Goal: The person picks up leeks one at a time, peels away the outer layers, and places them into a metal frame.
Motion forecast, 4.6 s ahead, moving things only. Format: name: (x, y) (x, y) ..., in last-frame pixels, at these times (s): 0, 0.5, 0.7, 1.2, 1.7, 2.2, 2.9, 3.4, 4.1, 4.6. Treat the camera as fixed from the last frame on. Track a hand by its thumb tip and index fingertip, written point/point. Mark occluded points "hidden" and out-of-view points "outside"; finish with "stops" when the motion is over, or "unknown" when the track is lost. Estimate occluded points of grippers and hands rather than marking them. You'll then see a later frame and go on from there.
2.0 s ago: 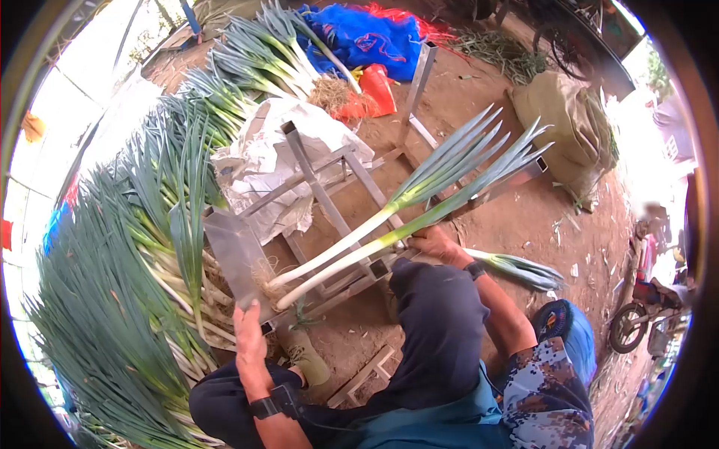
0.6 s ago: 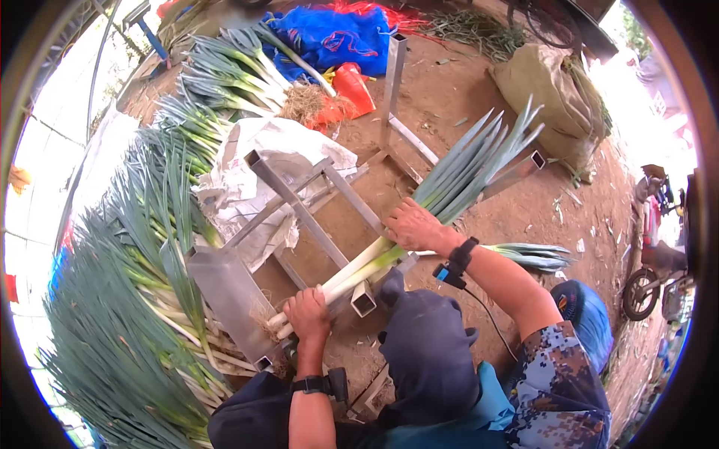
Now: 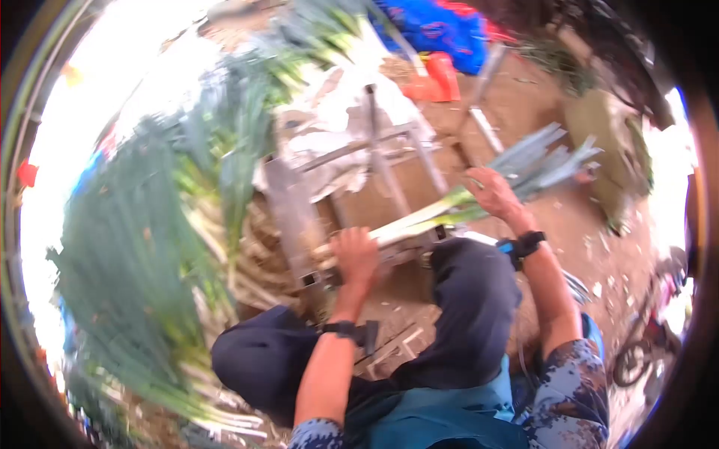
pair of leeks: (438, 213) (450, 212) (447, 213) (446, 211) (447, 213) (436, 212) (399, 237) stops
leek: hidden hidden hidden hidden hidden hidden hidden hidden (202, 380) outside
left hand: (372, 240)/(364, 236) (375, 252)/(372, 230) (372, 278)/(369, 255) (361, 298)/(360, 277) (383, 234)/(376, 228) (383, 243)/(373, 230) (292, 389)/(294, 390) (223, 384)/(220, 381) (233, 410)/(232, 409) outside
right hand: (467, 186)/(466, 179) (499, 262)/(498, 261) (495, 251)/(494, 248) (461, 191)/(451, 180) (460, 208)/(458, 198) (450, 199)/(459, 202) (513, 152)/(515, 164) (493, 93)/(492, 100) (315, 141)/(318, 138) (171, 436)/(159, 436)

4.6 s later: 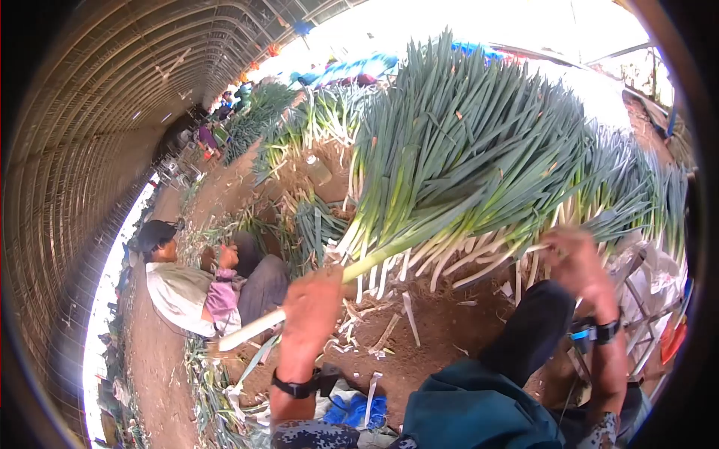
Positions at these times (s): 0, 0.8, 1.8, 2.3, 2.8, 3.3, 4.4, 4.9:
leek: (376, 258) (503, 250) (665, 295) hidden hidden outside hidden hidden
leek: hidden hidden hidden hidden hidden hidden (512, 236) (525, 220)
left hand: (343, 290)/(338, 276) (418, 301)/(417, 285) (543, 287)/(547, 273) (641, 376)/(649, 370) (607, 292)/(614, 283) (520, 262)/(520, 253) (498, 250)/(495, 242) (516, 231)/(520, 236)
right hand: (545, 256)/(547, 244) (574, 193)/(556, 177) unknown

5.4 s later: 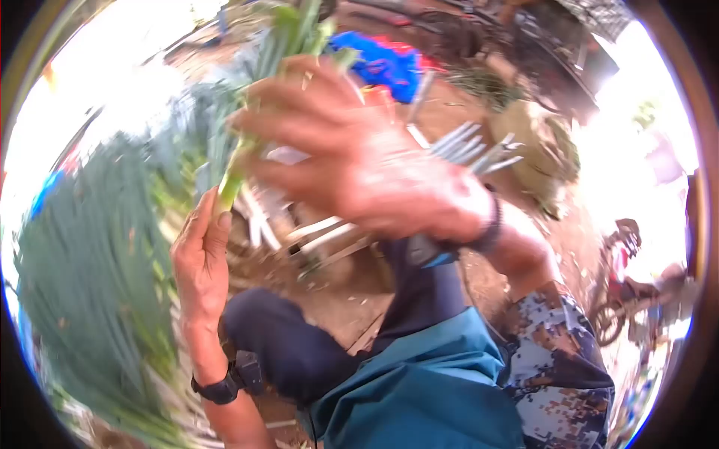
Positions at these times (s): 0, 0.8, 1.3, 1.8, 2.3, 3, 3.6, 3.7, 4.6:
leek: (234, 180) (508, 247) (454, 221) hidden hidden hidden hidden hidden hidden
pair of leeks with roots: hidden hidden hidden (193, 305) (191, 292) (158, 400) (211, 437) (218, 441) (250, 424)
left hand: (222, 223)/(215, 199) (240, 309)/(225, 300) (281, 407)/(275, 405) (208, 348)/(205, 345) (211, 327)/(208, 328) (157, 438)/(154, 432) outside outside outside
right hand: (310, 167)/(285, 133) (516, 254)/(513, 250) (468, 231)/(468, 225) (472, 253)/(474, 252) (488, 256)/(490, 257) (200, 355)/(187, 330) (197, 342)/(191, 331) (186, 274)/(188, 268) unknown

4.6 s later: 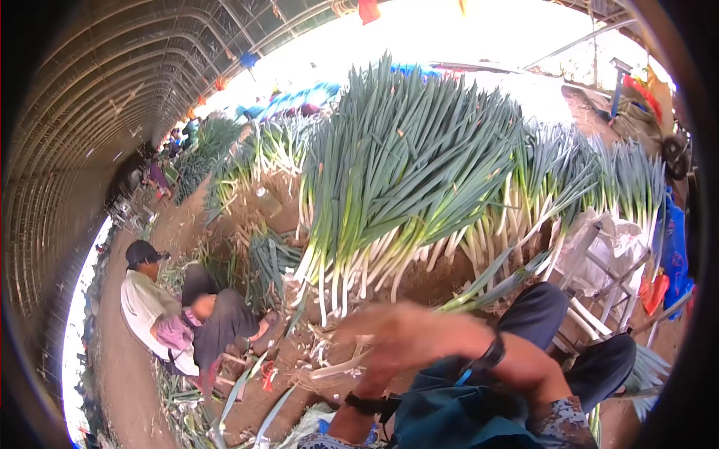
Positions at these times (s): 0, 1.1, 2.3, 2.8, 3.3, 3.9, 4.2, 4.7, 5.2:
pair of leeks with roots: (449, 309) (457, 188) (415, 224) (455, 224) (480, 229) (398, 221) (436, 221) (472, 222) (475, 242)
left hand: (403, 333)/(405, 329) (342, 321)/(339, 314) (392, 247)/(395, 251) (463, 218)/(458, 213) (483, 215)/(479, 220) (349, 215)/(359, 221) (403, 202)/(412, 205) (475, 198)/(475, 199) (468, 159)/(475, 169)
right hand: (372, 365)/(340, 335) (462, 189)/(459, 184) (438, 196)/(427, 204) (469, 233)/(465, 226) (504, 252)/(498, 250) (430, 201)/(428, 205) (460, 219)/(455, 225) (471, 252)/(471, 235) (470, 261)/(467, 245)

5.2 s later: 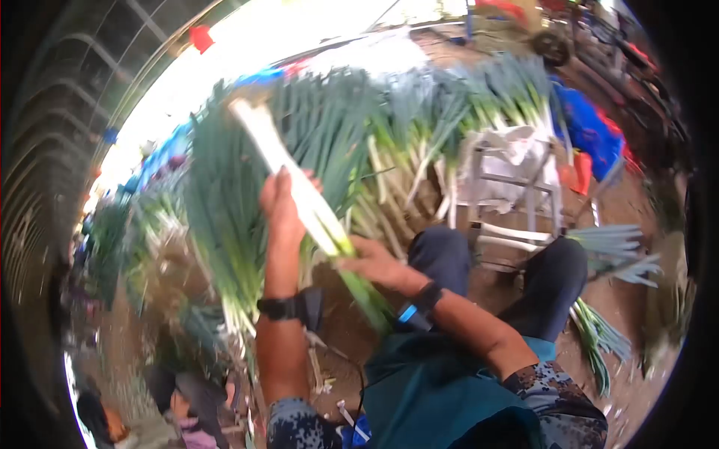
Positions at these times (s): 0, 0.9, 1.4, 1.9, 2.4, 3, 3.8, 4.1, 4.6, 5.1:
pair of leeks with roots: (335, 241) hidden hidden (615, 366) (583, 321) stops
leek with roots: hidden hidden hidden hidden (393, 141) (389, 138) (411, 121) (394, 159) (385, 189) (470, 156)
left hand: (283, 169)/(297, 173) (488, 197)/(492, 156) (542, 213)/(546, 191) (502, 208)/(503, 190) (360, 288)/(355, 288) (389, 204)/(380, 203) (376, 231)/(387, 232) (330, 260)/(354, 256) (368, 343)/(367, 334) (361, 315)/(351, 307)

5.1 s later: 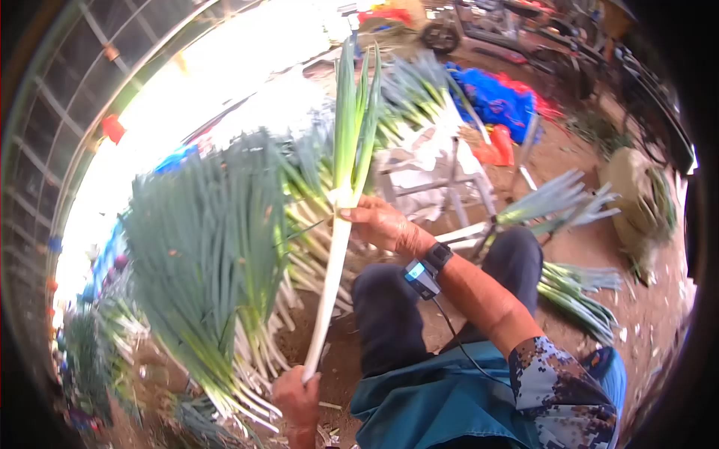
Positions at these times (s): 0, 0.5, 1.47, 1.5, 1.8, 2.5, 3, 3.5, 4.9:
leek with roots: (344, 208) (624, 211) hidden hidden hidden hidden hidden hidden hidden
bunch of leeks: hidden hidden hidden hidden (254, 311) (254, 311) (260, 306) (271, 290) (304, 298)
left hand: (316, 376)/(304, 372) (373, 261)/(371, 245) (334, 390)/(329, 384) (335, 389)/(329, 384) (342, 366)/(338, 363) (306, 364)/(307, 367) (273, 332)/(256, 332) (286, 315)/(291, 313) (320, 354)/(325, 344)
right hand: (344, 208)/(333, 206) (649, 199)/(644, 194) (563, 261)/(559, 265) (562, 258)/(558, 261) (590, 187)/(586, 185) (440, 157)/(437, 155) (451, 171)/(451, 169) (436, 182)/(433, 179) (302, 210)/(306, 206)

